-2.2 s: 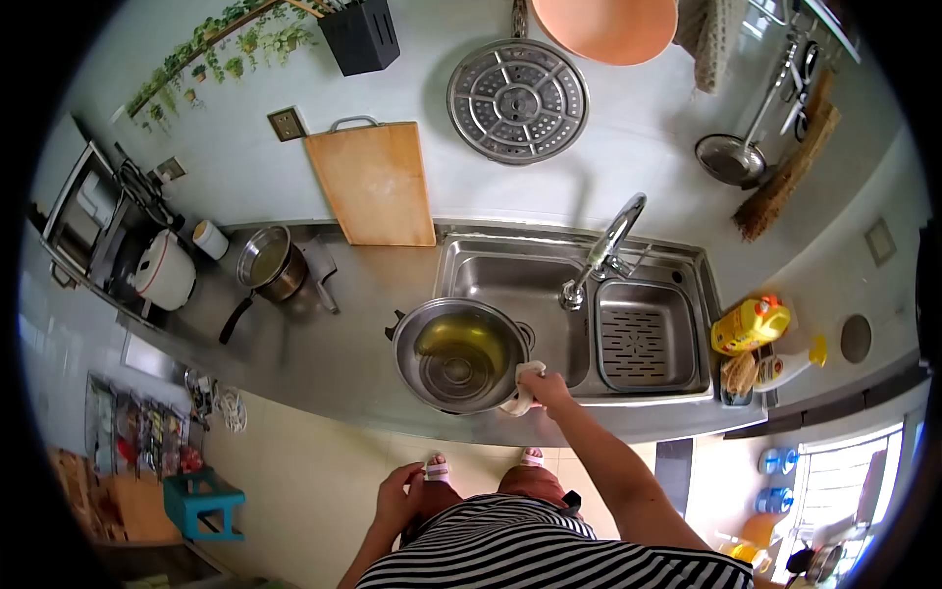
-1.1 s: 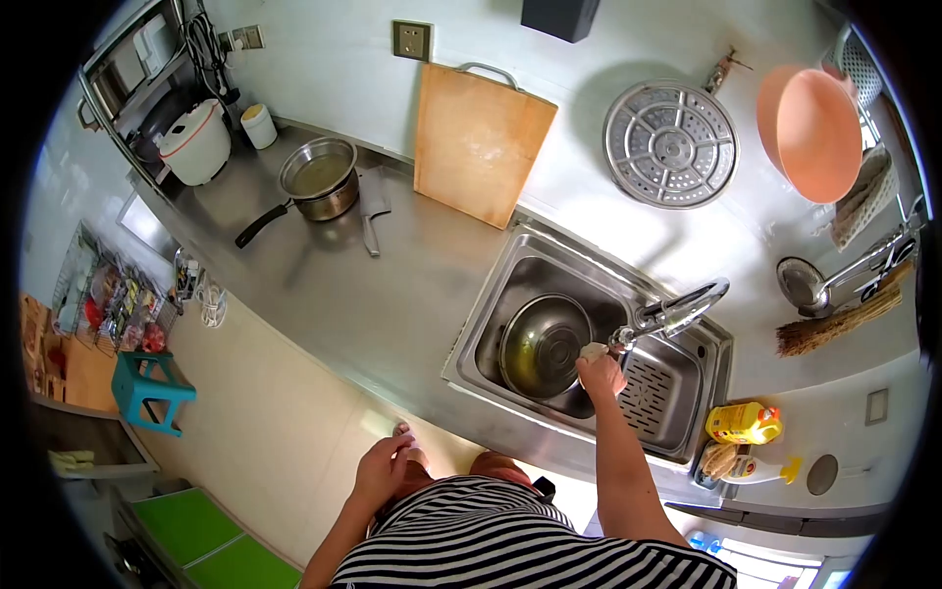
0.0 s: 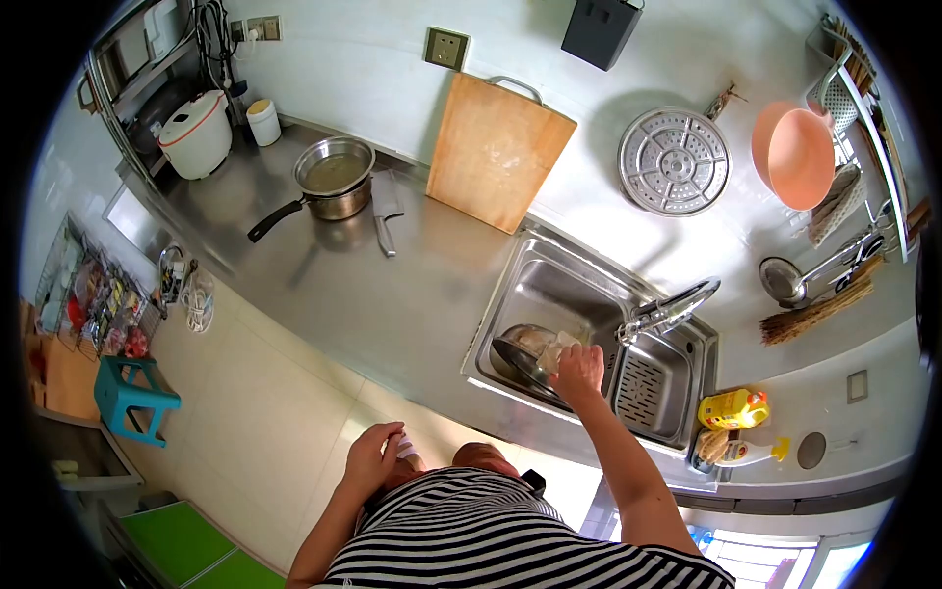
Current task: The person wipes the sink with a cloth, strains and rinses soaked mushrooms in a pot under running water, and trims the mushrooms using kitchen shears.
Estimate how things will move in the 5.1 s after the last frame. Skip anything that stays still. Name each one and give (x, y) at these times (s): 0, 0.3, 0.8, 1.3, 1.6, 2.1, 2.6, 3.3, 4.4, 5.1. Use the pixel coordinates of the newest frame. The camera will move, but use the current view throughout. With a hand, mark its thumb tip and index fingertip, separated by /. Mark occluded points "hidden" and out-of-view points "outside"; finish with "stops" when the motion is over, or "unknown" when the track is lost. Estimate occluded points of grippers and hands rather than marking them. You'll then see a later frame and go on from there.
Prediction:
wide steel wok: (530, 359) (526, 369) (562, 361) (547, 306) (470, 312) (435, 294) stops
beige cloth: (555, 355) (549, 370) (591, 314) (619, 274) (540, 328) (498, 349) (393, 390) (325, 280) stops
shallow steel bowl: (334, 166) (334, 166) (334, 166) (334, 166) (334, 166) (334, 166) (334, 166) (334, 166) (290, 153) (245, 191)
left hand: (397, 438)/(399, 427) (393, 453)/(396, 444) (445, 513)/(441, 503) (405, 532)/(403, 521) (332, 537)/(330, 526) (278, 524)/(277, 514) (254, 486)/(256, 477) (192, 301)/(196, 295) (209, 187)/(219, 185) (218, 208)/(225, 202)
right hand: (555, 374)/(568, 359) (554, 390)/(563, 373) (591, 338)/(607, 322) (614, 282)/(638, 281) (535, 325)/(544, 330) (494, 341)/(509, 348) (383, 398)/(396, 396) (315, 242)/(330, 229) (303, 167)/(314, 171) (273, 176)/(280, 176)

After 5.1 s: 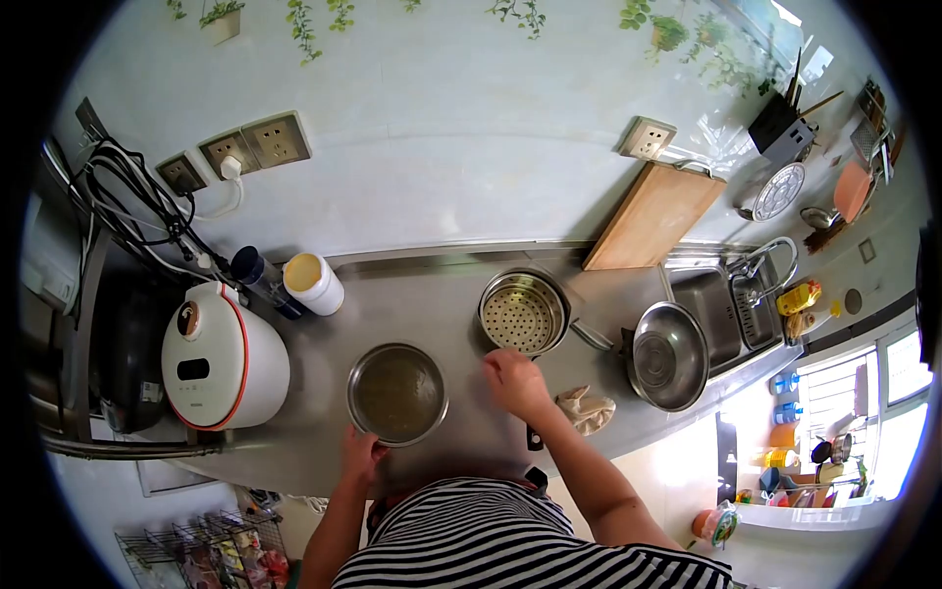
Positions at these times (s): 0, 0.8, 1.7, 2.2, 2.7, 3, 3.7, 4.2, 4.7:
shallow steel bowl: (396, 393) (379, 367) stops
black-handled steel saucepan: (524, 312) (520, 321) (493, 373) (490, 399) (495, 399) (498, 391) (504, 395) (523, 405) (644, 458)
perforated steel steamer basket: (523, 312) (518, 321) (492, 372) (490, 397) (495, 397) (498, 388) (502, 393) (518, 404) (627, 454)
left hand: (374, 435)/(367, 418) (379, 439)/(381, 428) (462, 469)/(461, 463) (449, 492)/(446, 485) (448, 489)/(446, 483) (453, 479)/(449, 473) (462, 484)/(458, 480) (508, 502)/(503, 497) (622, 556)/(612, 545)
right hand: (486, 370)/(489, 362) (503, 366)/(501, 359) (484, 421)/(488, 415) (490, 445)/(482, 437) (492, 445)/(486, 439) (494, 437)/(487, 429) (502, 439)/(496, 432) (527, 447)/(518, 441) (624, 491)/(619, 484)

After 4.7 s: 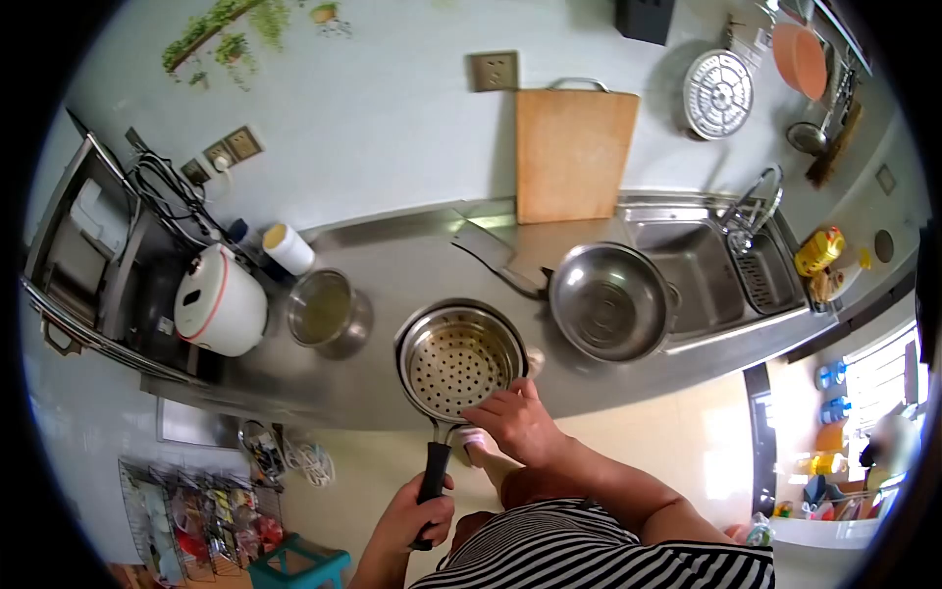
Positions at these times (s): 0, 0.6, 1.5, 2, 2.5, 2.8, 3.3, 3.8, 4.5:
black-handled steel saucepan: (459, 361) (717, 297) (746, 258) (744, 252) (739, 248) (737, 238) (737, 225) (733, 221) (726, 268)
perforated steel steamer basket: (459, 364) (706, 301) (730, 264) (731, 257) (727, 254) (730, 247) (729, 235) (724, 233) (713, 275)
left hand: (452, 505)/(449, 489) (743, 421)/(732, 411) (794, 311)/(780, 309) (795, 308)/(775, 306) (790, 315)/(775, 309) (788, 314)/(772, 309) (789, 307)/(776, 299) (790, 303)/(773, 297) (764, 309)/(749, 310)
right hand: (486, 429)/(471, 413) (724, 360)/(716, 344) (744, 307)/(742, 295) (744, 301)/(740, 286) (738, 301)/(735, 283) (738, 292)/(736, 276) (737, 282)/(738, 264) (733, 280)/(733, 265) (728, 308)/(718, 297)

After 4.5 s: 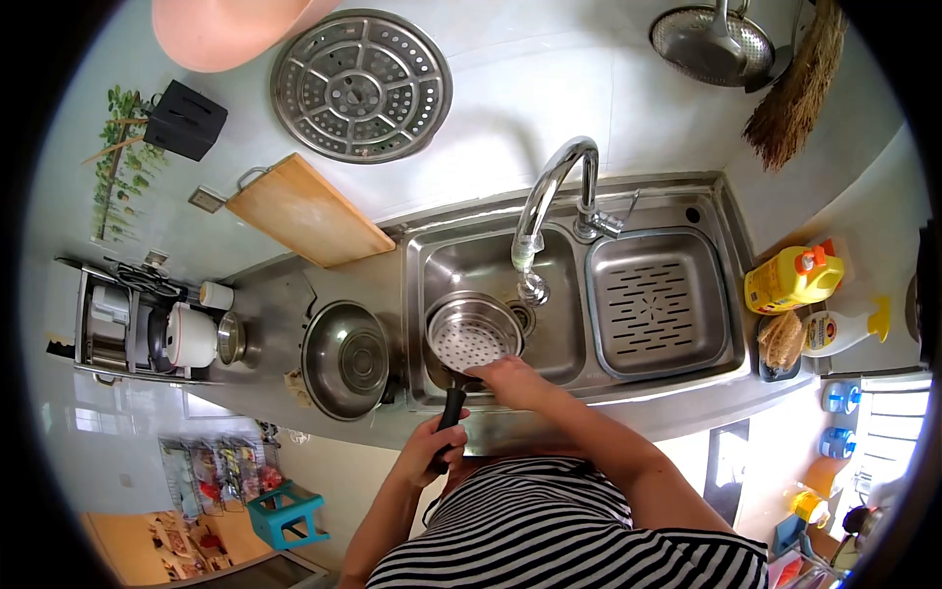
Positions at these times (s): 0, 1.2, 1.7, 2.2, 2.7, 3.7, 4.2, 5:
black-handled steel saucepan: (474, 339) (513, 315) (501, 309) (497, 310) (498, 313) (500, 322) stops
perforated steel steamer basket: (474, 337) (513, 309) (501, 303) (495, 304) (494, 309) (529, 313) (528, 314) (576, 295)
chrome faucet lever: (630, 209) (631, 218) (630, 227) (630, 231) (634, 216) stops
left hand: (461, 430)/(464, 415) (506, 395)/(522, 382) (502, 385)/(516, 372) (502, 376)/(517, 368) (500, 385)/(513, 375) (519, 411)/(513, 412) (518, 411)/(514, 409) (517, 403)/(513, 405)
right hand: (488, 386)/(468, 371) (635, 198)/(641, 212) (637, 201)/(640, 215) (637, 199)/(639, 218) (570, 300)/(579, 308) (567, 322)/(576, 320) (566, 316)/(577, 312) (614, 286)/(620, 260)

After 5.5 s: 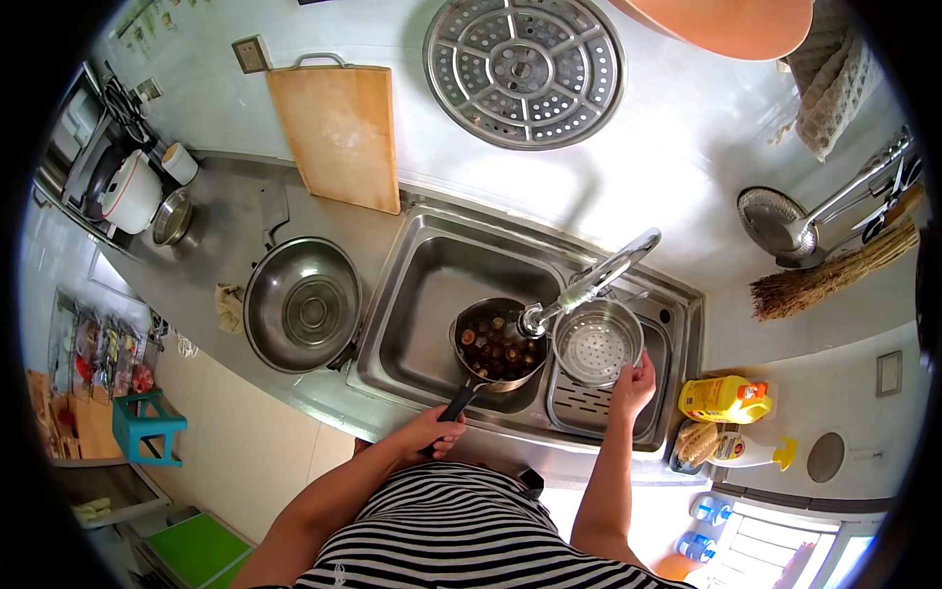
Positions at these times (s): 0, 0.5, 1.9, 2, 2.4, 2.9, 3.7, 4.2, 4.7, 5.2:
perforated steel steamer basket: (598, 343) (599, 367) (592, 363) stops
right hand: (628, 368)/(640, 351) (615, 395)/(615, 398) (500, 347)/(503, 338) (492, 340)/(502, 331) (488, 343)/(503, 327) (492, 341)/(503, 334) (485, 338)/(496, 326) (486, 351)/(497, 323) (478, 354)/(474, 333) (490, 349)/(496, 322)

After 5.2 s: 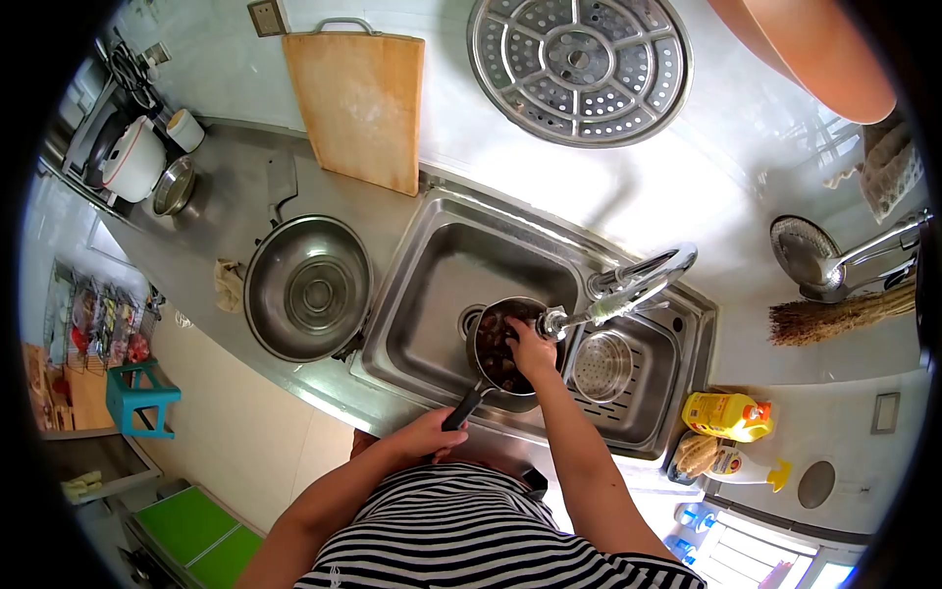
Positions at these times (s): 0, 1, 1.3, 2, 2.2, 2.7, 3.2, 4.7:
black-handled steel saucepan: (515, 346) (516, 326) (517, 326) (522, 337) (515, 332) (513, 334) (519, 337) (538, 330)
soaked brown mushrooms: (502, 346) (509, 326) (510, 326) (507, 336) (503, 334) (500, 334) (504, 333) (531, 328)
left hand: (468, 438)/(464, 430) (471, 422)/(466, 416) (462, 417)/(453, 412) (459, 423)/(453, 413) (455, 420)/(449, 412) (454, 421)/(446, 415) (456, 423)/(449, 415) (473, 415)/(464, 411)
right hand: (503, 345)/(510, 317) (543, 354)/(548, 351) (546, 353)/(549, 355) (497, 346)/(496, 316) (507, 339)/(514, 312) (509, 329)/(516, 305) (513, 346)/(522, 314) (626, 318)/(650, 317)

